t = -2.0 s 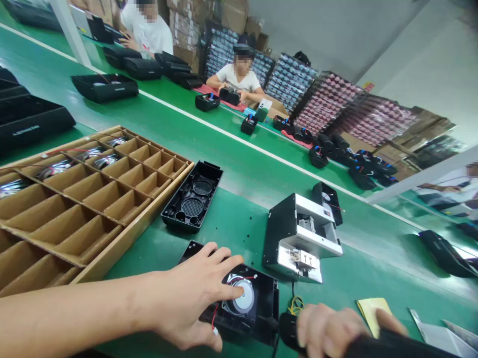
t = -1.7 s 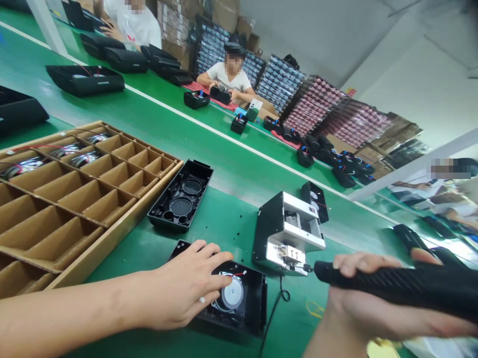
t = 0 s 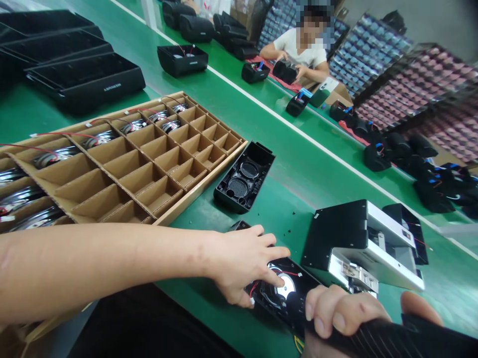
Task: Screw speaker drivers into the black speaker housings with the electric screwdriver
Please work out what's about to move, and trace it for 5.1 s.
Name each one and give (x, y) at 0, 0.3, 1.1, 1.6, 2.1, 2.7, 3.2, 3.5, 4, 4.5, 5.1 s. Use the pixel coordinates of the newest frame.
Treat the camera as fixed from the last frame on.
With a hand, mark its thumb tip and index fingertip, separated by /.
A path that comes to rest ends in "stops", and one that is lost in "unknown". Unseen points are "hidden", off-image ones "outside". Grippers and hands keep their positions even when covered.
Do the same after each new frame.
black electric screwdriver: (400, 341) (389, 332) (351, 349) outside outside outside outside (395, 334) (373, 323) (371, 323) (346, 335)
left hand: (251, 309)/(284, 285) (252, 308)/(284, 285) (255, 310)/(281, 288) (282, 307)/(278, 286) (248, 259)/(261, 277) (259, 274)/(258, 276) (230, 299)/(261, 271) stops
right hand: (399, 331)/(408, 306) (394, 326)/(386, 295) (401, 330)/(315, 287) unknown

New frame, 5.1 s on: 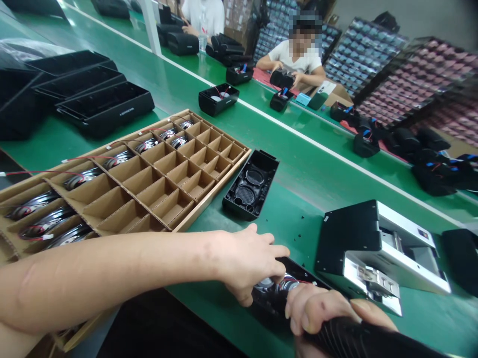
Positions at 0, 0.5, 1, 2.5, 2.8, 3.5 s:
black electric screwdriver: (366, 341) (380, 354) outside hidden (377, 326) (363, 310)
left hand: (246, 308)/(274, 279) (244, 308)/(274, 280) (262, 326)/(279, 287) (246, 306)/(283, 283) (242, 292)/(284, 283) (244, 299)/(285, 288)
right hand: (337, 311)/(310, 330) (345, 314)/(299, 328) unknown

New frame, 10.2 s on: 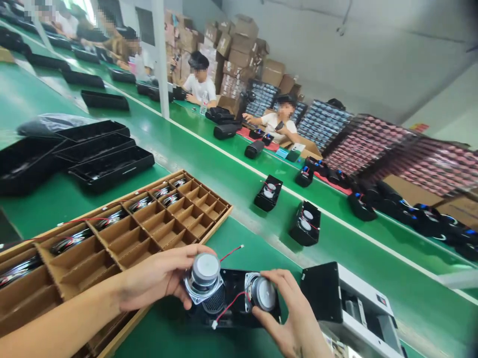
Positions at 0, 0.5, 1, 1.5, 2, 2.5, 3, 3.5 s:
round silver speaker driver: (204, 276) (196, 269) (194, 268) (193, 261) (197, 258) (216, 284) (217, 295) (219, 295)
round silver speaker driver: (261, 292) (248, 297) (250, 300) (249, 299) (245, 289) (244, 294) stops
left hand: (202, 258)/(213, 259) (200, 276)/(203, 264) (198, 272)/(203, 257) (194, 261)/(203, 252) (194, 253)/(205, 253) (209, 298)/(220, 276) (210, 307)/(215, 298) (213, 303)/(222, 295)
right hand: (261, 307)/(261, 279) (254, 301)/(249, 278) (255, 302)/(248, 284) (255, 299)/(248, 284) (243, 292)/(238, 288) (248, 295)/(240, 296) (256, 301)/(251, 298) (258, 300)/(252, 300)

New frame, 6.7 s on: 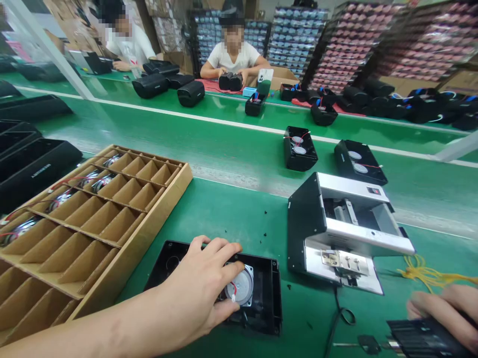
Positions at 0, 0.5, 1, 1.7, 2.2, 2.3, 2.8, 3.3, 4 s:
black electric screwdriver: hidden hidden hidden hidden hidden hidden (365, 244) (376, 243) (373, 241)
left hand: (240, 302)/(241, 274) (237, 300)/(240, 273) (226, 318)/(247, 272) (205, 306)/(244, 290) (213, 342)/(245, 304) (214, 340)/(247, 303) (212, 333)/(249, 304) stops

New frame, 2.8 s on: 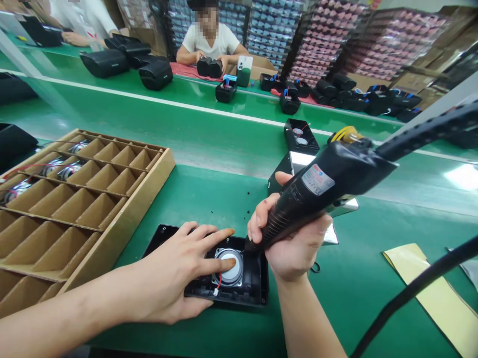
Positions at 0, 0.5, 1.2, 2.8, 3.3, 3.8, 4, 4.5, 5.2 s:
black electric screwdriver: (317, 189) (325, 187) (323, 186) hidden outside (419, 244) (399, 225) (338, 188) (322, 186)
left hand: (204, 295)/(235, 267) (203, 297)/(235, 267) (204, 296)/(234, 267) (244, 274)/(244, 281) (248, 290)/(241, 288) (249, 317)/(251, 268) (229, 319)/(237, 259) (207, 298)/(233, 266) (209, 296)/(234, 265)
right hand: (332, 212)/(276, 176) (350, 211)/(280, 172) (340, 209)/(278, 177) unknown

